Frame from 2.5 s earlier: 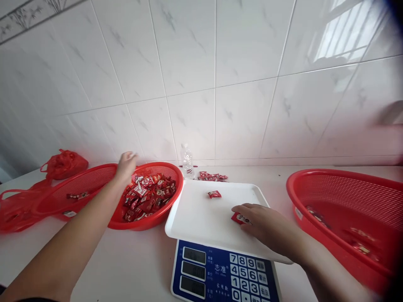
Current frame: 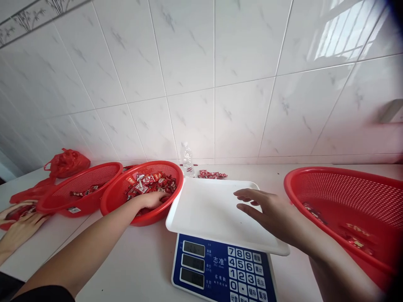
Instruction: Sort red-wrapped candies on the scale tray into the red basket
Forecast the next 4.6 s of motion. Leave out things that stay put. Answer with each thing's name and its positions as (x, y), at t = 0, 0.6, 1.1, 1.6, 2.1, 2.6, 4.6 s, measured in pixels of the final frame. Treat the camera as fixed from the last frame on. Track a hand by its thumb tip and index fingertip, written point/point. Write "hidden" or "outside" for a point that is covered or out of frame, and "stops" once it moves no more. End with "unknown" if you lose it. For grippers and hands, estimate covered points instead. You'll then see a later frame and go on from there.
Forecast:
large red packet with yellow label: hidden (180, 172) (230, 219) (234, 210) (230, 214) stops
orange-red candy with gold lettering: hidden (187, 169) (222, 188) (222, 188) (222, 188) (221, 188) (225, 194)
small red and white candy: hidden hidden (211, 204) (208, 197) (208, 197) hidden (207, 197)
red and black candy: hidden hidden (201, 220) (202, 216) (207, 213) (211, 209) (212, 212)
left hand: (166, 204)/(172, 199) (181, 178)/(182, 172) (216, 216)/(223, 202) (206, 202)/(207, 198) (206, 211)/(212, 195) (215, 214)/(212, 195) unknown
right hand: (238, 203)/(234, 197) (238, 201)/(233, 194) (238, 216)/(227, 204) (246, 206)/(237, 197) (239, 211)/(230, 200) (226, 207)/(219, 191) (252, 213)/(239, 189)

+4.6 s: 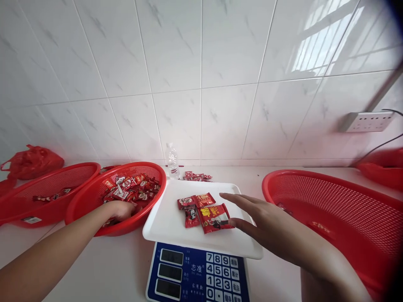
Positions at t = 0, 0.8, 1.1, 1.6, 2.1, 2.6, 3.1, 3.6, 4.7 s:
red candy with white lettering: hidden (162, 178) (197, 198) (187, 192) (193, 187) (186, 195) (192, 192) (192, 201) (160, 187)
red candy with cartoon face: hidden (157, 183) (209, 199) (212, 193) (215, 186) (209, 202) (206, 202) (202, 217) (178, 196)
right hand: (229, 218)/(219, 193) (214, 219)/(203, 196) (211, 203)/(201, 191) (206, 203)/(201, 183) (219, 192)/(215, 187) (215, 205)/(210, 203) (213, 205)/(208, 200) (203, 219)/(199, 214) (209, 206)/(206, 196)

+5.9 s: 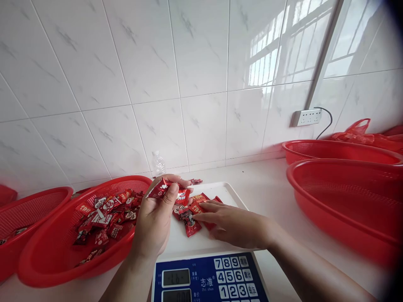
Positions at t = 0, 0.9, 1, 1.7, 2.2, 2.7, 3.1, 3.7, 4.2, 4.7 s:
large red packet with yellow label: (212, 215) (260, 173) (272, 185) hidden hidden hidden hidden hidden hidden hidden
red and black candy: (191, 224) (191, 224) (191, 224) (173, 222) (210, 186) (291, 167) hidden hidden hidden hidden
red candy with white lettering: (161, 189) (160, 187) (158, 188) (134, 187) (125, 188) (146, 190) (169, 190) (175, 189) (191, 202) (195, 223)
red candy with cartoon face: (182, 197) (181, 195) (179, 194) (157, 197) (147, 206) (164, 210) (179, 211) (195, 192) (208, 192) (210, 212)
left hand: (178, 181)/(182, 182) (177, 181)/(180, 181) (175, 180)/(178, 181) (147, 179)/(154, 178) (133, 184)/(144, 176) (157, 187)/(162, 177) (179, 188)/(181, 186) (180, 188)/(180, 182) (190, 203)/(198, 199) (194, 219)/(198, 222)
right hand: (212, 232)/(191, 218) (258, 166)/(258, 172) (262, 167)/(262, 167) (173, 232)/(174, 214) (213, 189)/(214, 186) (279, 169)/(280, 163) (219, 184)/(220, 179) (190, 199)/(190, 193) (205, 198)/(200, 194) (209, 213)/(201, 211)

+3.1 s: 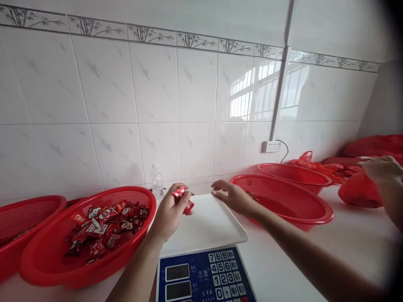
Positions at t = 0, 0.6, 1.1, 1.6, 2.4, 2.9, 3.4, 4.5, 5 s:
red candy with white lettering: (179, 193) (181, 194) (192, 205) (193, 225) stops
red candy with cartoon face: (188, 207) (197, 196) (206, 198) (206, 215) (201, 218) stops
left hand: (190, 189)/(188, 190) (188, 191)/(186, 188) (193, 205)/(199, 201) (194, 219)/(197, 223) (130, 223)/(125, 224) unknown
right hand: (214, 192)/(214, 188) (193, 201)/(192, 198) (203, 201)/(199, 199) (206, 215)/(199, 215) (209, 216)/(199, 203) (209, 218)/(198, 204) (210, 217)/(199, 203) (204, 201)/(200, 196) (204, 198)/(204, 201)

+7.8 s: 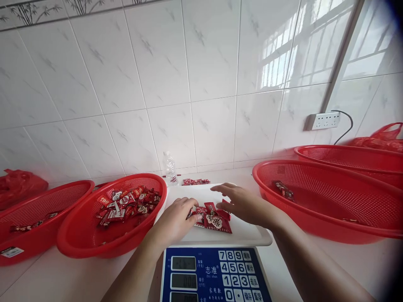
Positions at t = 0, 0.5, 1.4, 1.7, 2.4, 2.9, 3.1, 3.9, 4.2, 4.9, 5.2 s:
red candy with white lettering: hidden hidden (201, 219) (202, 219) (203, 220) (205, 225) (207, 228) stops
red packet with round white label: (217, 222) (217, 222) (216, 222) (216, 218) (220, 214) (218, 215) (218, 215) (221, 217) (221, 218) (220, 221) (225, 220)
left hand: (200, 213)/(201, 211) (207, 224)/(209, 213) (196, 215)/(196, 219) (200, 219)/(198, 216) (200, 227)/(204, 210) (210, 237)/(206, 203) (212, 236)/(208, 204) (214, 231)/(207, 206) (214, 231)/(205, 202) (210, 227)/(206, 195) (196, 204)/(194, 183)
right hand: (219, 204)/(210, 191) (225, 219)/(209, 210) (225, 226)/(207, 210) (224, 221)/(206, 210) (231, 213)/(209, 217) (223, 208)/(207, 205) (217, 203)/(210, 199) (221, 216)/(213, 214) (222, 217)/(208, 207) (220, 214)/(210, 203) (220, 202)/(211, 191)

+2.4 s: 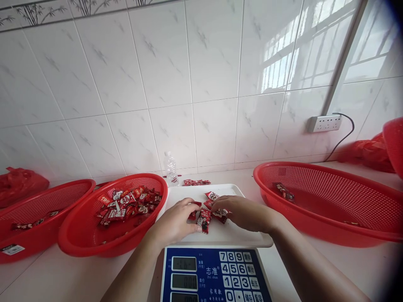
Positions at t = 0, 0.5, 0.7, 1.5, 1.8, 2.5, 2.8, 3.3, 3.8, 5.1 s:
red candy with white lettering: (204, 221) (205, 226) (208, 228) stops
red packet with round white label: (220, 215) (219, 216) (219, 216) (222, 218) (222, 219) (220, 222) (226, 221) stops
left hand: (201, 227)/(205, 211) (211, 238)/(207, 204) (213, 237)/(209, 205) (215, 232)/(207, 207) (215, 232)/(206, 202) (211, 227)/(207, 196) (197, 204)/(195, 184) unknown
right hand: (231, 214)/(210, 218) (224, 209)/(208, 206) (218, 204)/(210, 199) (222, 217)/(214, 215) (223, 218)/(209, 208) (221, 215)/(211, 204) (221, 202)/(212, 192) (224, 196)/(215, 187) (228, 198)/(217, 187) (225, 209)/(214, 203)

